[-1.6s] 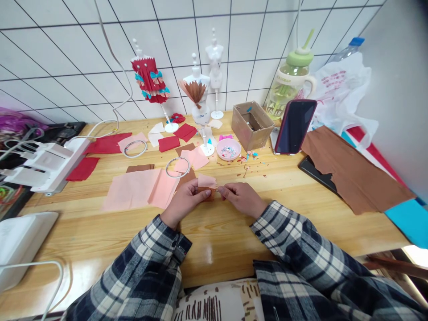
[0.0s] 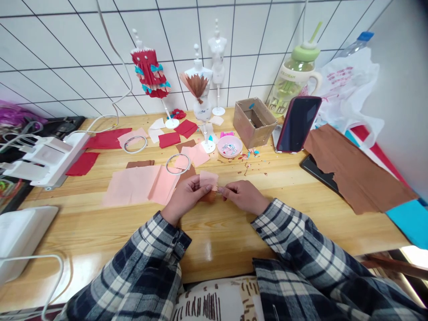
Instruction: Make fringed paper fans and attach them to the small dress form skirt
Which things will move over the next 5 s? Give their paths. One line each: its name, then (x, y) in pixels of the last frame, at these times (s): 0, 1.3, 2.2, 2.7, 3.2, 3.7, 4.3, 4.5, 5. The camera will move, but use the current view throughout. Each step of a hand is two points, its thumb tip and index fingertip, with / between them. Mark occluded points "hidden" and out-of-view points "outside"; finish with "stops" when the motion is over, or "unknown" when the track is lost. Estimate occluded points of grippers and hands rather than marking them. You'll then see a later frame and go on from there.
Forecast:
pink and brown fringed paper strip: (209, 185) (209, 185) (201, 173) (206, 176) (201, 175) (209, 181) (214, 181) stops
black-handled thread snips: (220, 190) (222, 192) (229, 186) (232, 180) (244, 164) (232, 169) (231, 170) (245, 166) (245, 166)
thin white tape roll: (178, 164) (178, 164) (178, 164) (178, 164) (178, 164) (178, 164) (177, 164) (175, 163) (214, 175)
left hand: (214, 187)/(214, 180) (215, 187)/(216, 180) (210, 185)/(204, 162) (215, 191)/(210, 169) (209, 185)/(202, 163) (210, 197)/(211, 185) (172, 174)/(174, 175) (176, 171)/(175, 173) (206, 185)/(207, 185)
right hand: (218, 189)/(225, 201) (216, 192)/(226, 204) (220, 189)/(219, 189) (226, 184)/(225, 176) (236, 170)/(232, 174) (237, 176)/(229, 167) (233, 176)/(225, 173) (222, 190)/(216, 190) (218, 185)/(216, 166)

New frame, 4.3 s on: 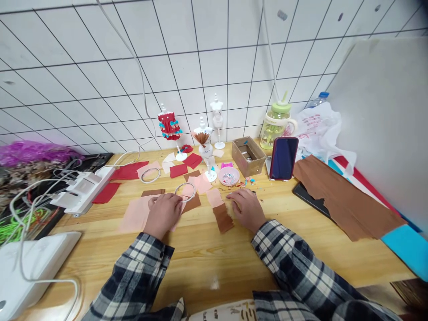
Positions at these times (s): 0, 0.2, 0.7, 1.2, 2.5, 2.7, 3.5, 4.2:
black-handled thread snips: (231, 197) (243, 194) stops
thin white tape roll: (185, 193) (184, 192) (215, 203) (214, 203) (191, 199) (173, 190) (177, 197) (177, 197)
short white tape strip: hidden hidden hidden hidden (216, 215) (219, 206) (218, 214) (212, 204)
left hand: (181, 202)/(182, 202) (184, 198)/(183, 200) (209, 212)/(210, 212) (216, 218)/(223, 212) (186, 202)/(191, 202) (179, 198)/(181, 195) (212, 217)/(215, 219) (209, 214)/(217, 209)
right hand: (233, 203)/(226, 200) (224, 216)/(218, 216) (219, 211)/(217, 195) (222, 213)/(221, 202) (225, 217)/(223, 218) (228, 208)/(226, 210) (223, 209)/(223, 212) (219, 214)/(214, 210)

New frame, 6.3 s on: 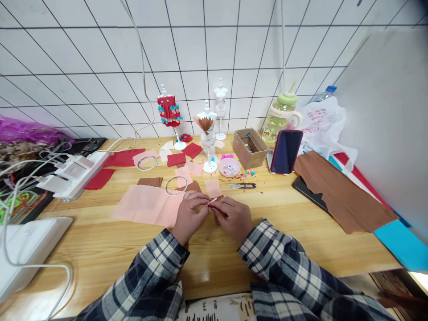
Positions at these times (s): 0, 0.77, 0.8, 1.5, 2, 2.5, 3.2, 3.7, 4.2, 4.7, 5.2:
short white tape strip: (212, 202) (213, 203) (213, 203) (225, 197) (249, 165) (256, 148) hidden hidden hidden hidden hidden
left hand: (207, 203)/(212, 207) (212, 205)/(215, 206) (212, 205)/(215, 206) (211, 210)/(215, 214) (208, 206)/(212, 210) (206, 206)/(210, 210) (213, 212)/(214, 221) (218, 212)/(225, 201) (240, 214)/(239, 208) (242, 216)/(240, 212) (233, 212)/(233, 212)
right hand: (214, 209)/(208, 205) (216, 207)/(214, 207) (216, 207)/(215, 207) (231, 195)/(232, 198) (255, 163)/(255, 164) (259, 147)/(256, 146) (216, 210)/(212, 212) (239, 204)/(234, 197) (244, 197)/(243, 198) (246, 198)/(245, 198) (255, 196)/(252, 192)

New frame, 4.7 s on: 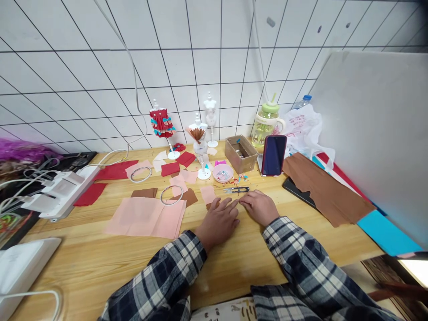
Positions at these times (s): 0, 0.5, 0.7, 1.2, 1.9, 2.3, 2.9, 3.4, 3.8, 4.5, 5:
pink and brown fringed paper strip: (209, 197) (209, 197) (212, 203) (207, 201) (214, 203) (215, 203) (214, 203) (216, 213) (207, 199) (210, 204) (211, 200)
left hand: (238, 220)/(236, 216) (229, 217)/(229, 216) (217, 223)/(216, 221) (215, 224)/(214, 220) (215, 223)/(216, 225) (216, 224)/(216, 225) (216, 223)/(215, 224) (222, 233)/(218, 238) (202, 206)/(199, 209) (216, 222)/(218, 219) (214, 218)/(216, 215)
right hand: (241, 201)/(240, 202) (250, 199)/(246, 196) (234, 213)/(231, 210) (218, 222)/(217, 220) (219, 224)/(221, 224) (219, 223)/(220, 222) (218, 226)/(218, 222) (219, 199)/(220, 199) (223, 193)/(224, 190) (227, 209)/(222, 205) (221, 221)/(219, 219)

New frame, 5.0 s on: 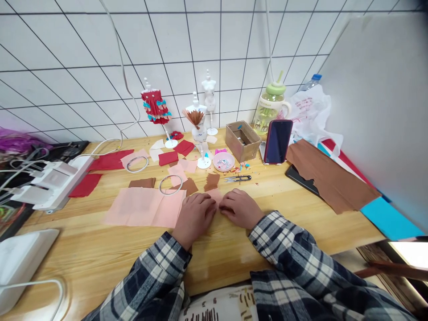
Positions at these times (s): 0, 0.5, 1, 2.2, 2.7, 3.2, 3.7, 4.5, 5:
left hand: (214, 207)/(217, 204) (217, 211)/(217, 214) (216, 210)/(217, 211) stops

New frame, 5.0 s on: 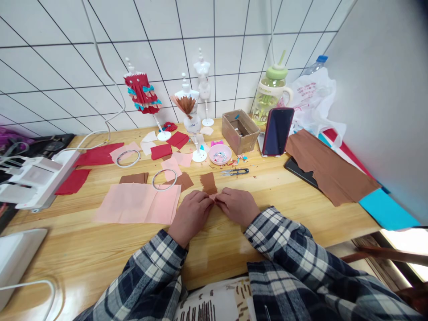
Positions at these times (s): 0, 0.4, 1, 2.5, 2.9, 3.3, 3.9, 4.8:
pink and brown fringed paper strip: (209, 187) (208, 188) (211, 188) (212, 191) (211, 192) (212, 194) (213, 196) (214, 200)

